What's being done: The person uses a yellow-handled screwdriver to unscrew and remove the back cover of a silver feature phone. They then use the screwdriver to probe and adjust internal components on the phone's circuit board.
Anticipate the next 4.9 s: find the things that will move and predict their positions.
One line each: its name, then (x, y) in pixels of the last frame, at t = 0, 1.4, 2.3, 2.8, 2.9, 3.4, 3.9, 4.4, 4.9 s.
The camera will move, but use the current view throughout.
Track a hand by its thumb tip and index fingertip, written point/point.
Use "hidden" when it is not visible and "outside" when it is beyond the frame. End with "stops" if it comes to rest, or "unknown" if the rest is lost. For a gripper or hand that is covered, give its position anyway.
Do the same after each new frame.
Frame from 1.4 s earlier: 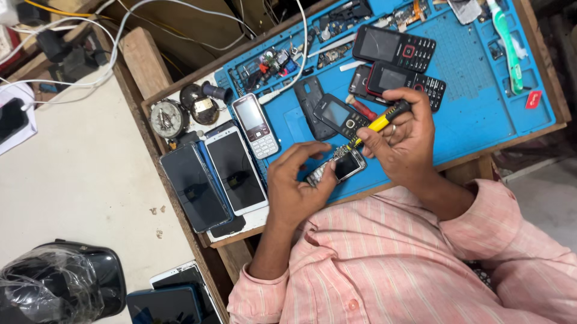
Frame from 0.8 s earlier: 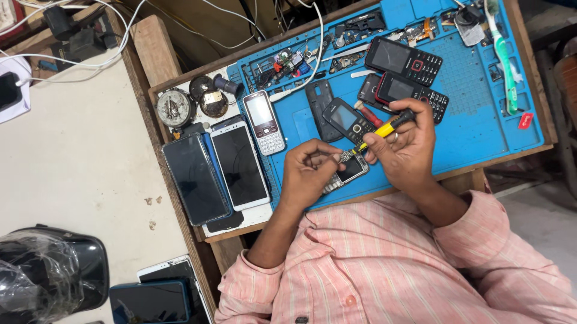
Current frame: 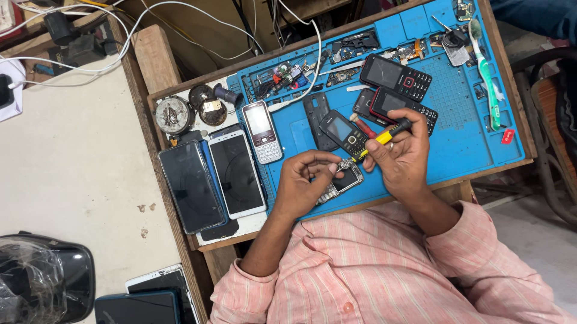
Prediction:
yellow and black screwdriver: (383, 138) (386, 152) (387, 148) (387, 144) (388, 144) (391, 146) (389, 146) (395, 147) (390, 146)
left hand: (335, 168)/(338, 160) (340, 169)/(334, 163) (338, 168)/(333, 161) (337, 165)/(338, 157) (337, 165)/(339, 155) (326, 157)/(326, 151) (323, 158)/(323, 154) (324, 159)/(329, 153) (330, 161)/(335, 156)
right hand: (369, 142)/(392, 113) (372, 155)/(407, 134) (373, 152)/(406, 126) (375, 146)/(404, 119) (375, 148)/(405, 122) (377, 149)/(409, 127) (376, 149)/(407, 126) (382, 151)/(419, 124) (376, 150)/(410, 122)

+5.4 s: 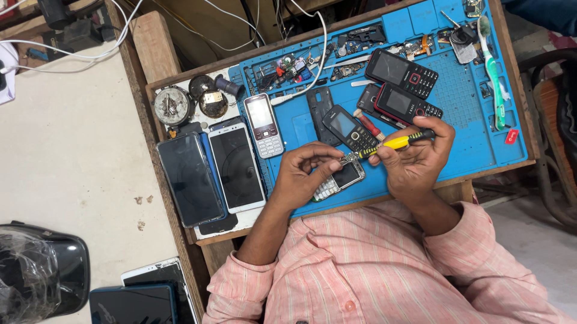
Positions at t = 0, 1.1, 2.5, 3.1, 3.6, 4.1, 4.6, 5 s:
yellow and black screwdriver: (395, 143) (397, 148) (390, 133) (386, 132) (387, 134) (388, 134) (391, 138) (392, 141)
right hand: (382, 146)/(418, 120) (382, 152)/(421, 128) (381, 134)/(398, 103) (375, 134)/(394, 100) (376, 136)/(396, 102) (377, 136)/(401, 101) (379, 143)/(411, 106) (380, 147)/(415, 110)

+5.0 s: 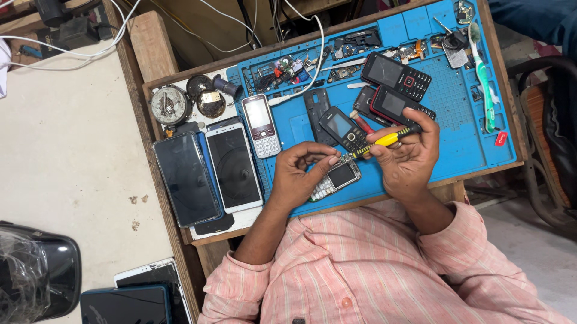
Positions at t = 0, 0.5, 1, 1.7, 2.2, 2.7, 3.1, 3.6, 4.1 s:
yellow and black screwdriver: (386, 140) (387, 147) (378, 159) (385, 149) (385, 148) (388, 145) (393, 141) (404, 137) (362, 158)
left hand: (333, 160)/(332, 151) (336, 159)/(335, 151) (334, 158)/(332, 150) (331, 158)/(331, 152) (329, 159)/(330, 153) (328, 159)/(330, 153) (326, 155)/(325, 149) (316, 170)/(315, 166) (310, 169)/(309, 163)
right hand: (374, 146)/(408, 110) (373, 151)/(411, 126) (363, 166)/(401, 147) (371, 154)/(407, 128) (374, 152)/(409, 123) (376, 147)/(411, 120) (381, 142)/(416, 115) (389, 138)/(428, 116) (350, 164)/(374, 138)

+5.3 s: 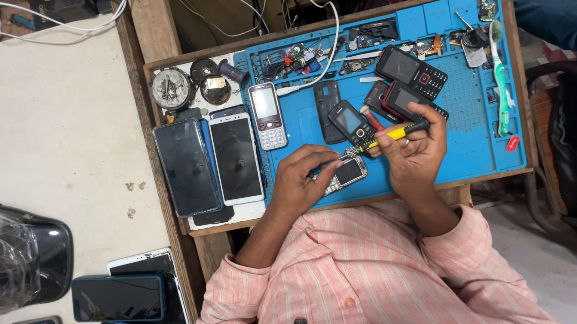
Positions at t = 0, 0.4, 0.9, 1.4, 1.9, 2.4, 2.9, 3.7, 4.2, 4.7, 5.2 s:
yellow and black screwdriver: (393, 135) (389, 145) (396, 155) (391, 158) (389, 160) (428, 148) (397, 171) (395, 173) (394, 163) (391, 161) (389, 163)
left hand: (340, 165)/(337, 156) (340, 160)/(337, 154) (341, 162)/(337, 157) (342, 163)/(338, 160) (343, 165)/(339, 161) (352, 191)/(347, 156) (349, 182)/(342, 156) (346, 180)/(344, 154) (345, 186)/(342, 153) stops
right hand: (381, 136)/(412, 107) (374, 146)/(406, 121) (378, 159)/(432, 143) (373, 165)/(423, 152) (372, 166)/(422, 155) (408, 151)/(470, 134) (379, 175)/(427, 163) (377, 189)/(421, 165) (377, 177)/(414, 155) (376, 175)/(412, 152) (370, 179)/(407, 157)

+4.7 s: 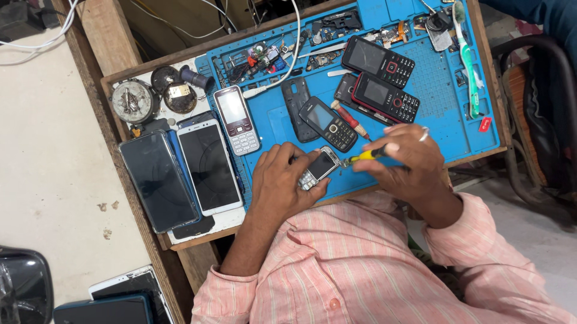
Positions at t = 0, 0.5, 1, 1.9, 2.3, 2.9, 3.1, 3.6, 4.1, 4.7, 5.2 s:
yellow and black screwdriver: (366, 156) (364, 158) (366, 153) (429, 112) (427, 109) (435, 107) (413, 125) (331, 154) (367, 122) (365, 126) (361, 150)
silver feature phone with green trim: (317, 168) (317, 170) (316, 168) (319, 164) (280, 165) (336, 186) (337, 183) (330, 185) stops
left hand: (326, 182)/(319, 152) (326, 184)/(318, 154) (327, 183)/(318, 152) (318, 185)/(317, 152) (253, 156)/(292, 143) (339, 207)/(330, 177) (347, 202)/(338, 176) (253, 146)/(250, 139) (312, 170)/(301, 145) (320, 167)/(314, 161) (318, 164)/(312, 157)
right hand: (355, 171)/(384, 145) (348, 175)/(379, 151) (351, 172)/(386, 149) (429, 114)/(472, 96) (425, 113)/(465, 94) (430, 113)/(480, 93) (406, 131)/(463, 108) (326, 162)/(359, 144) (365, 124)/(399, 105) (362, 130)/(397, 110) (355, 157)/(397, 146)

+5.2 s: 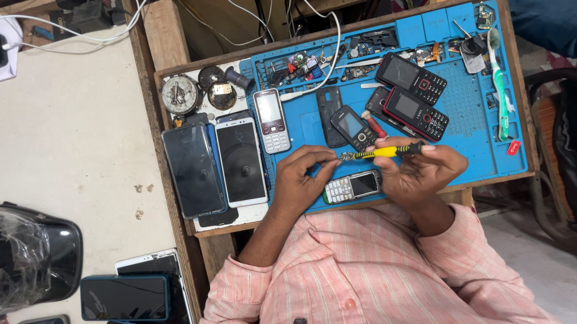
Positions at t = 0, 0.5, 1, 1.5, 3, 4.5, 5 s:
yellow and black screwdriver: (385, 152) (392, 153) (361, 174) (353, 175) (344, 153) (353, 152) (364, 147)
left hand: (339, 164)/(334, 156) (341, 171)/(335, 148) (336, 210)/(324, 176) (337, 209)/(323, 181) (337, 198)/(323, 160) (336, 197)/(324, 169) (333, 186)/(324, 164)
right hand: (377, 159)/(421, 151) (384, 164)/(428, 153) (356, 183)/(385, 167) (346, 184)/(372, 166) (332, 170)/(349, 143) (349, 164)/(373, 140) (361, 159)/(391, 132)

